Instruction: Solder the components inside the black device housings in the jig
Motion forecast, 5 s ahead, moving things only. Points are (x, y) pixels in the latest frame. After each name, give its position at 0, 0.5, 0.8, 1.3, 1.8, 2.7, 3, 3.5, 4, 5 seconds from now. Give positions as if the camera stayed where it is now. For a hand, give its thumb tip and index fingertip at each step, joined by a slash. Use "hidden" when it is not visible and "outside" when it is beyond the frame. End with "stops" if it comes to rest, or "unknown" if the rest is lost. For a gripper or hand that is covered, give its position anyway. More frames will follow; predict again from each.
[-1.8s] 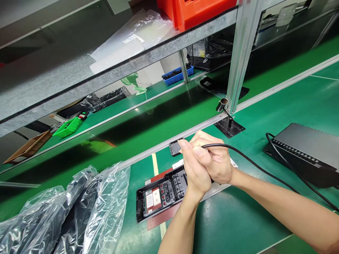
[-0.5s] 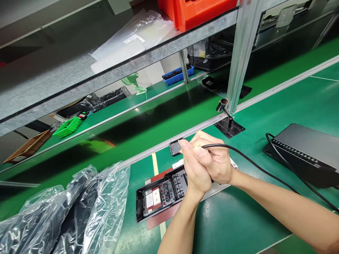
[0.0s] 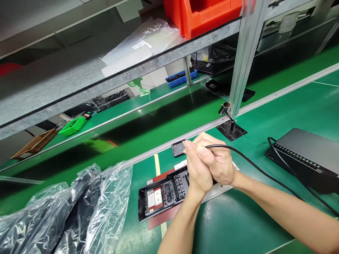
yellow-handled corded soldering iron: (207, 157) (205, 165) (202, 166) (195, 170) (193, 169) (192, 170) (191, 171) (191, 171) (190, 171) (193, 170)
right hand: (196, 148)/(188, 157) (200, 147)/(182, 142) (200, 148)/(193, 164) (198, 144)/(201, 162) (196, 143)/(201, 161) (196, 145)/(200, 164) (195, 145)/(200, 164) (195, 146)/(199, 165) (195, 147)/(199, 167) (196, 146)/(202, 164)

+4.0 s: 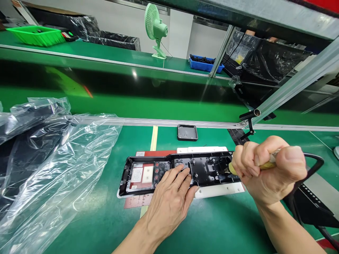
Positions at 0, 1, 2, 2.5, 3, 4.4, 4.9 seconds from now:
yellow-handled corded soldering iron: (241, 167) (247, 167) (247, 167) (247, 167) (247, 167) (259, 167) (259, 167)

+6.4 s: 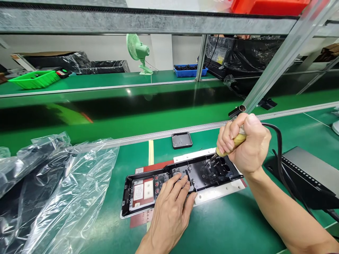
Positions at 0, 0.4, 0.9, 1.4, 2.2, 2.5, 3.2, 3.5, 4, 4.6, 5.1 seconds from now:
right hand: (258, 108)/(237, 138) (239, 114)/(231, 140) (238, 114)/(227, 140) (233, 118)/(224, 142) (232, 118)/(225, 144) (232, 118)/(225, 143) (232, 118)/(224, 140) (231, 118)/(224, 140) (232, 117)/(223, 138) stops

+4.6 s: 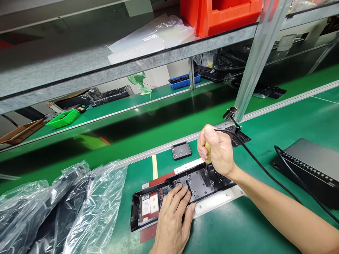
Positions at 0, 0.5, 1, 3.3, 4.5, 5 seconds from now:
yellow-handled corded soldering iron: (208, 152) (208, 153) (208, 153) (208, 143) hidden hidden
left hand: (191, 204)/(193, 194) (191, 204)/(193, 193) (191, 204)/(193, 193) (189, 122)/(217, 133) unknown
right hand: (205, 127)/(204, 146) (204, 127)/(203, 147) (204, 127)/(203, 146) (198, 134)/(184, 133) unknown

